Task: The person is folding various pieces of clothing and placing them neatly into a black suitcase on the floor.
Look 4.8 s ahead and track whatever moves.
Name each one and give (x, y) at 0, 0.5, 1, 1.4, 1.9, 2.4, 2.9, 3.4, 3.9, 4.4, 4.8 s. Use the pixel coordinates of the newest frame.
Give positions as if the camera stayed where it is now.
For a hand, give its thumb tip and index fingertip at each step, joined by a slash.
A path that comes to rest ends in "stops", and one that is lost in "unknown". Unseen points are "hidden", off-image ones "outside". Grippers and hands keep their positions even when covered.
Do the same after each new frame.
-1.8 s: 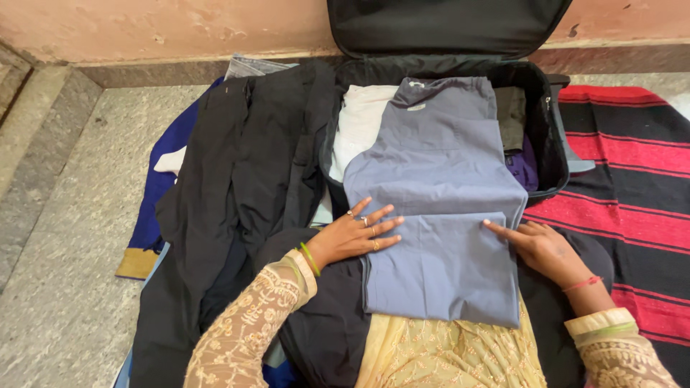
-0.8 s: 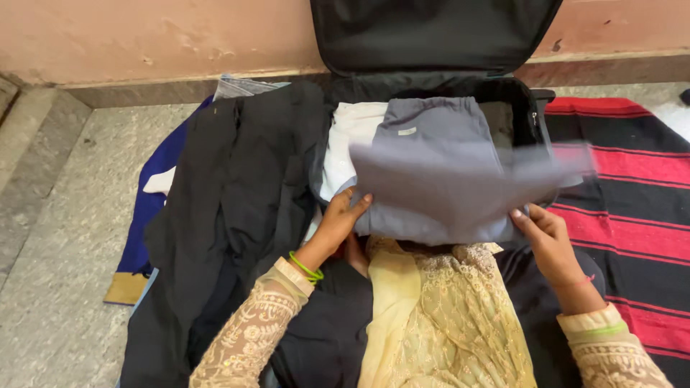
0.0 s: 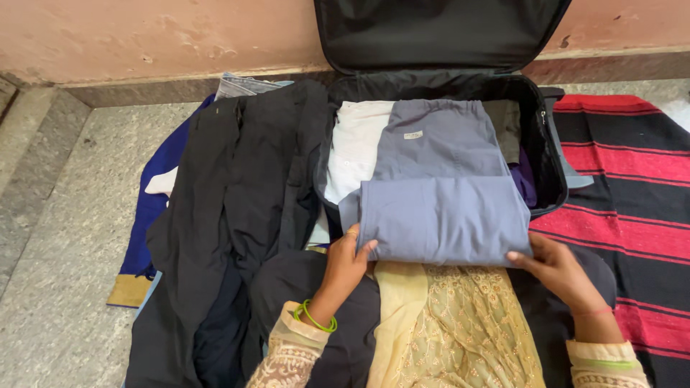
blue-grey trousers: (442, 192) (447, 194) (443, 195) (446, 200) (443, 189) (447, 229) (458, 242) (454, 232) (442, 188) (443, 185) (446, 183)
left hand: (372, 241)/(360, 225) (366, 244)/(352, 216) (348, 257)/(379, 237) (358, 284)/(361, 240) (355, 237)/(347, 221) (363, 222)/(348, 212) (388, 238)/(391, 220) (385, 231)/(399, 225) (368, 210)/(384, 208) (383, 212)/(368, 202) (375, 211)/(359, 191)
right hand: (514, 257)/(508, 244) (542, 264)/(538, 251) (550, 275)/(568, 228) (555, 283)/(550, 242) (440, 226)/(440, 207) (488, 348)/(472, 329) (483, 379)/(468, 351) (499, 345)/(481, 323) (445, 191)/(446, 181) (500, 162)/(506, 160) (540, 221)/(545, 226)

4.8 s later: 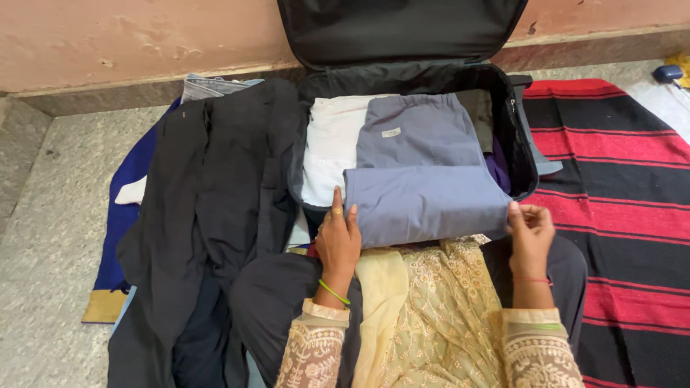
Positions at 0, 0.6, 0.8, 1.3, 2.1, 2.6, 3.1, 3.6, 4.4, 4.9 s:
blue-grey trousers: (424, 176) (421, 185) (421, 187) (437, 212) (437, 242) (440, 241) (436, 240) (438, 232) stops
left hand: (355, 210)/(337, 190) (351, 210)/(342, 205) (351, 202)/(353, 201) (340, 234)/(318, 199) (371, 256)/(347, 224) (371, 238)/(361, 220) (347, 253)/(339, 231) (371, 269)/(351, 243) (401, 255)/(395, 246) (374, 241)/(362, 234)
right hand: (517, 206)/(523, 211) (497, 203)/(498, 217) (498, 195)/(492, 202) (530, 245)/(539, 248) (476, 249)/(484, 226) (501, 246)/(511, 229) (416, 246)/(408, 226) (443, 279)/(431, 269) (448, 301)/(439, 292) (447, 299)/(435, 290)

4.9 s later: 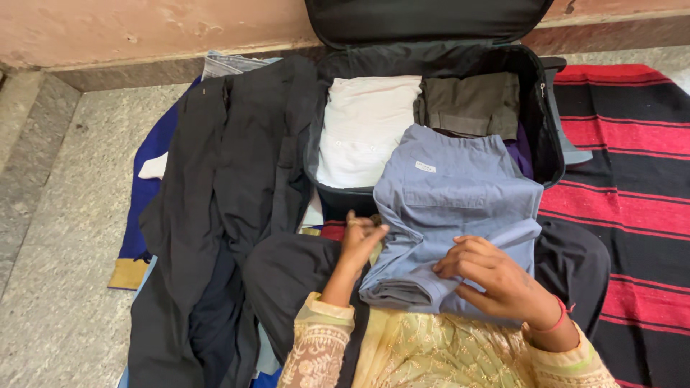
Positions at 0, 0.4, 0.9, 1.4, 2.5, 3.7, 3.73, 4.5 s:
blue-grey trousers: (456, 221) (449, 225) (450, 224) (445, 224) (448, 232) (443, 260) stops
left hand: (386, 227)/(374, 219) (386, 239)/(390, 231) (379, 241)/(380, 226) (361, 229)/(377, 220) (389, 226)/(382, 212) (377, 223)/(376, 208) (377, 223)/(377, 208) (386, 253)/(366, 213)
right hand: (457, 286)/(446, 276) (420, 232)/(420, 216) (473, 217)/(481, 205) (446, 237)/(447, 216) (495, 159)/(513, 150) (521, 311)/(499, 299) (521, 313)/(497, 299) (509, 232)/(512, 216)

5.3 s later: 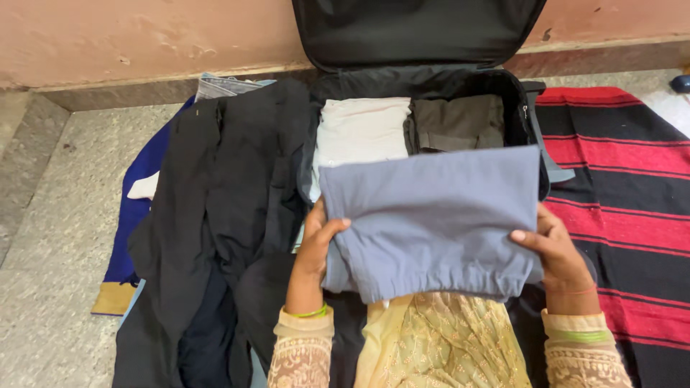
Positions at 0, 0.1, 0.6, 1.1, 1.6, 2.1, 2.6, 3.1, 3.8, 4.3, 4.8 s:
blue-grey trousers: (431, 223) (433, 213) (430, 211) (426, 217) (427, 221) (423, 216) (424, 222) (438, 203) (456, 168) stops
left hand: (345, 224)/(340, 187) (356, 207)/(329, 168) (357, 202)/(351, 186) (428, 233)/(419, 174) (378, 242)/(368, 192) (330, 219)/(327, 220) (375, 230)/(361, 221) (369, 194)/(365, 183) (403, 188)/(388, 163) (404, 187)/(393, 155) (441, 200)/(416, 213)
right hand: (515, 237)/(509, 203) (516, 224)/(513, 195) (496, 208)/(506, 186) (424, 223)/(417, 180) (474, 229)/(487, 198) (533, 212)/(534, 215) (494, 214)/(492, 218) (507, 198)/(511, 185) (520, 184)/(526, 151) (525, 176)/(517, 167) (480, 207)/(480, 206)

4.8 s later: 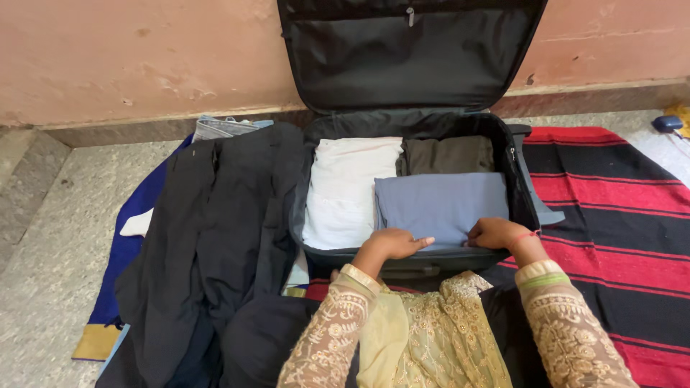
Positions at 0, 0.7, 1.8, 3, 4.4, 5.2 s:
blue-grey trousers: (442, 208) (440, 214) (422, 219) stops
black trousers with metal clasps: (208, 246) (208, 246) (213, 259) (233, 264) (38, 272) (63, 258)
left hand: (430, 239)/(406, 250) (417, 235)/(427, 191) (294, 197)/(267, 179) (256, 186)/(256, 184) outside unknown
right hand: (470, 245)/(471, 243) (452, 224)/(454, 180) (422, 239)/(428, 228) (359, 256)/(354, 243) (181, 353)/(153, 342) (226, 181)/(215, 188)

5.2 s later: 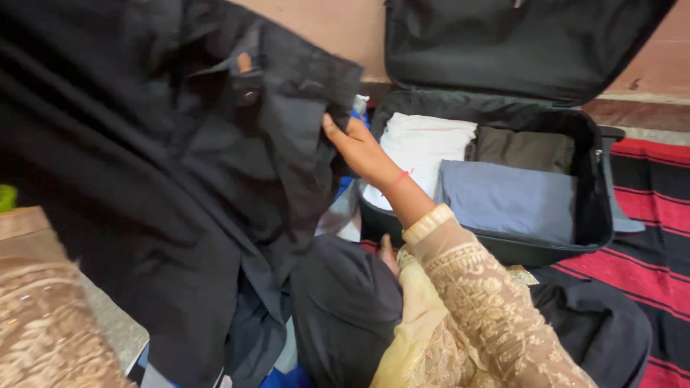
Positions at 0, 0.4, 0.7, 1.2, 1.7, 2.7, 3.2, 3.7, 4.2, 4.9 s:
black trousers with metal clasps: (183, 156) (146, 217) (336, 279) (487, 280) (446, 300) (446, 294) stops
right hand: (321, 117)/(306, 124) (311, 223)/(302, 231) (372, 219)/(355, 219) (649, 219)/(639, 206) (594, 217)/(594, 211) (481, 225)/(478, 226) (496, 225)/(491, 214) (475, 234)/(475, 227) (474, 232)/(474, 221) (462, 227)/(452, 209)

